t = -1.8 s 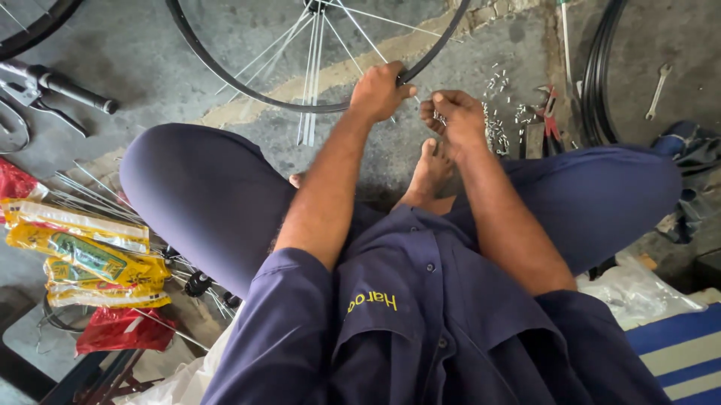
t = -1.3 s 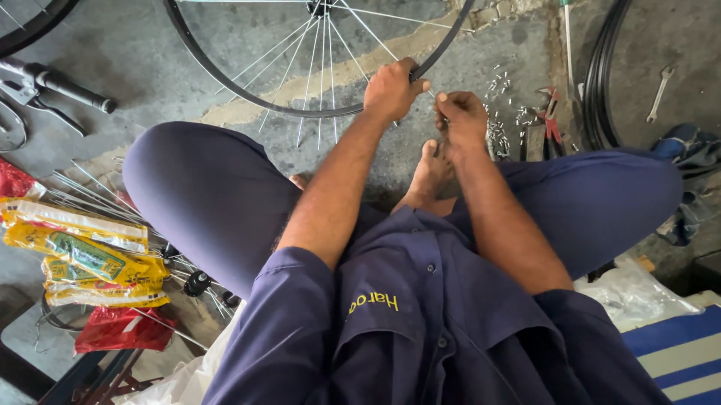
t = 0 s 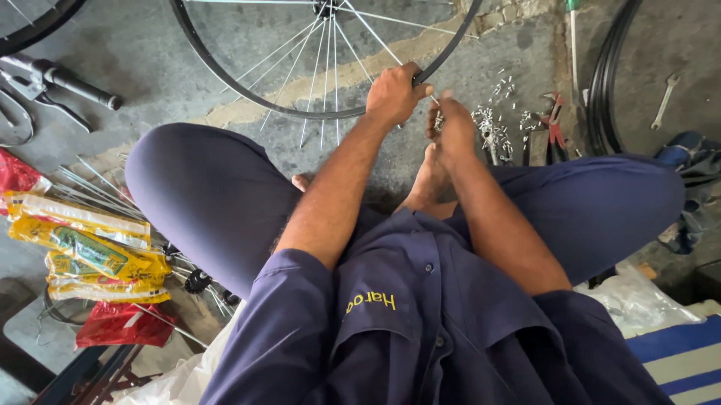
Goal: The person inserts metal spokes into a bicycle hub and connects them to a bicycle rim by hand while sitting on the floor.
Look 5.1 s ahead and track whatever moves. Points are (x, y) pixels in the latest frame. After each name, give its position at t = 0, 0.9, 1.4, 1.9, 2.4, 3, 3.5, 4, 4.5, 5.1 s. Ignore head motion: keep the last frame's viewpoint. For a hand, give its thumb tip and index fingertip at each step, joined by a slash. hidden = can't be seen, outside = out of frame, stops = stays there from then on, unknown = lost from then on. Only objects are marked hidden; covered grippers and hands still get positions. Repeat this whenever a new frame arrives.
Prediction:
black bicycle wheel with hub and spokes: (326, 13) (321, 11) outside outside outside outside outside (328, 24) (326, 22) (322, 21)
left hand: (430, 90)/(416, 79) (426, 89)/(412, 80) (408, 73)/(396, 65) (289, 14)/(302, 19) outside outside (353, 98)/(351, 108) (387, 95)/(388, 95) (396, 96)/(392, 104) (391, 100)/(391, 101)
right hand: (449, 94)/(435, 107) (449, 92)/(430, 117) (426, 79)/(428, 87) (425, 88)/(429, 92) (424, 95)/(426, 99) (423, 93)/(427, 96) (424, 95)/(427, 99) (435, 66)/(439, 75) (435, 60)/(439, 70) (436, 56)/(438, 66)

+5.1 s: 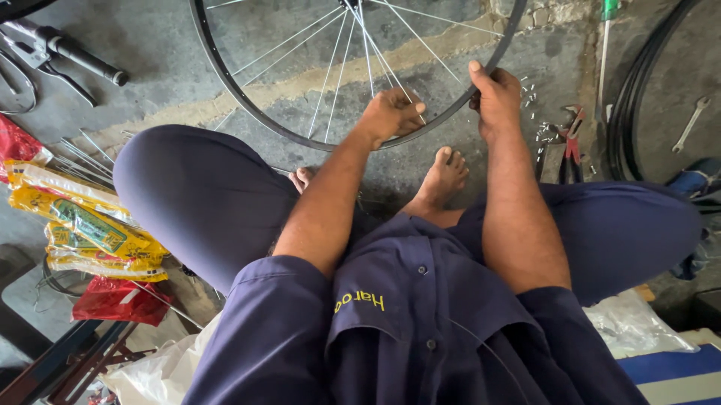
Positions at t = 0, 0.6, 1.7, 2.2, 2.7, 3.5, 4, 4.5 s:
black bicycle wheel with hub and spokes: (357, 17) (357, 10) (322, 0) outside (319, 5) stops
handful of small silver spoke nipples: hidden hidden (473, 106) (448, 122) (449, 122) hidden hidden hidden
left hand: (422, 106)/(420, 107) (425, 103)/(420, 105) (419, 78)/(416, 78) (418, 73)/(412, 73) (416, 74)/(413, 77) stops
right hand: (474, 64)/(474, 74) (474, 63)/(475, 72) (479, 87)/(473, 81) (448, 106)/(450, 97) (452, 103)/(453, 101) (438, 105)/(441, 95) stops

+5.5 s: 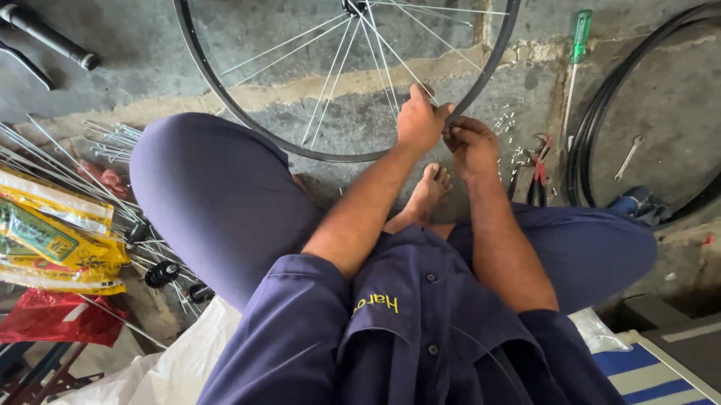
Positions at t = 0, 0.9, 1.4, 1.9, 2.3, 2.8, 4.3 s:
black bicycle wheel with hub and spokes: (351, 17) (351, 15) (348, 7) (348, 9) (348, 11) (349, 25) (348, 36)
left hand: (448, 107)/(427, 96) (444, 88)/(449, 76) (450, 118)/(441, 112) (446, 109)/(441, 110) (442, 110)/(433, 111) (413, 131)/(410, 125) (427, 103)/(421, 96)
right hand: (457, 129)/(457, 120) (457, 122)/(460, 116) (452, 124)/(457, 120) (452, 121)/(454, 114) (451, 119)/(452, 114) (454, 114)/(454, 107) (442, 125)/(442, 117)

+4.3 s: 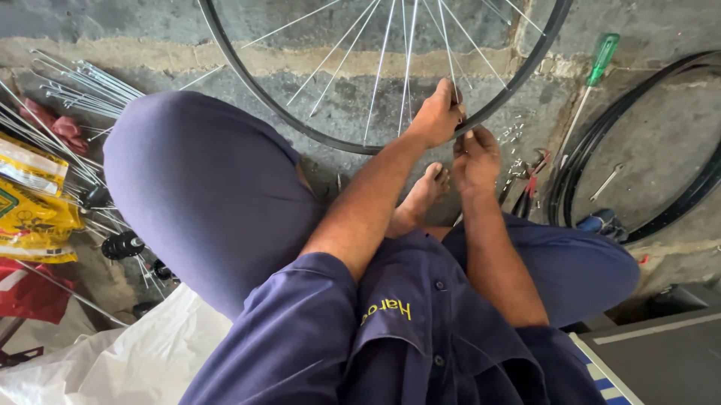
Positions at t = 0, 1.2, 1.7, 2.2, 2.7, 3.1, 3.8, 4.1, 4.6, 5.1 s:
black bicycle wheel with hub and spokes: (389, 17) (382, 13) outside outside outside outside outside stops
left hand: (460, 107)/(455, 99) (464, 102)/(457, 98) (466, 111)/(456, 96) (472, 113)/(460, 98) (475, 112)/(463, 96) (477, 107)/(464, 91) (482, 110)/(476, 93) (485, 109)/(477, 89) (482, 101)/(461, 91) outside/(371, 27)
right hand: (469, 131)/(470, 124) (466, 131)/(471, 121) (463, 128)/(461, 121) (467, 127)/(465, 121) (470, 125)/(468, 123) (470, 127)/(468, 119) (489, 120)/(479, 122) (492, 119)/(480, 120) (480, 116)/(475, 121) (485, 114)/(481, 120)

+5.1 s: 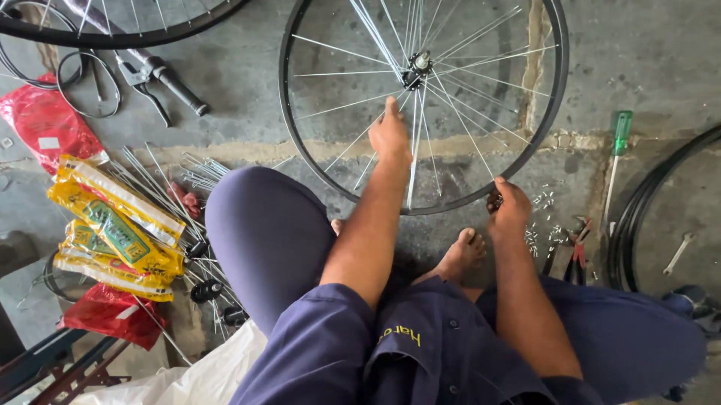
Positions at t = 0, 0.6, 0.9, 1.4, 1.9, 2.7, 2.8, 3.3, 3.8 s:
black bicycle wheel with hub and spokes: (421, 74) (426, 76) (425, 82) (407, 90) (394, 86) (394, 87) stops
handful of small silver spoke nipples: (496, 201) (497, 204) (503, 196) (512, 184) (497, 207) (489, 200) (487, 199) hidden hidden
left hand: (391, 99)/(396, 118) (358, 66)/(349, 64) (423, 144)/(402, 140) (469, 176)/(465, 179) (474, 160)/(468, 166) stops
right hand: (501, 179)/(500, 185) (504, 184)/(502, 190) (504, 181)/(503, 190) (523, 171)/(520, 168) (503, 184)/(500, 187) (490, 186)/(490, 180) (487, 187)/(488, 179) (483, 184)/(486, 176) (483, 182)/(487, 177)

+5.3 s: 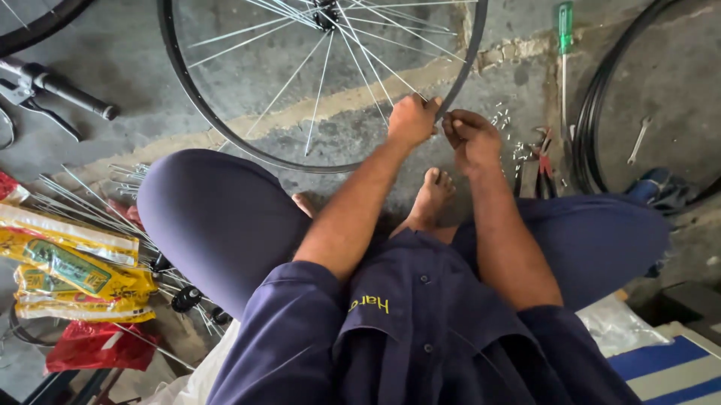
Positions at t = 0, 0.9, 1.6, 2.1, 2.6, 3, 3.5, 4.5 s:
black bicycle wheel with hub and spokes: (324, 23) (326, 17) (328, 25) (319, 37) (323, 44) (325, 52) (327, 53) (313, 16)
left hand: (440, 99)/(432, 114) (441, 101)/(440, 107) (383, 108)/(366, 88) (417, 114)/(412, 110) (418, 106)/(410, 105) (418, 104)/(412, 105) (418, 104)/(413, 105) (421, 107)/(407, 98)
right hand: (457, 123)/(457, 114) (450, 112)/(446, 109) (450, 106)/(449, 105) (453, 115)/(454, 114) (438, 125)/(441, 117) (439, 127)/(440, 120) (436, 126)/(439, 116) (431, 124)/(431, 114)

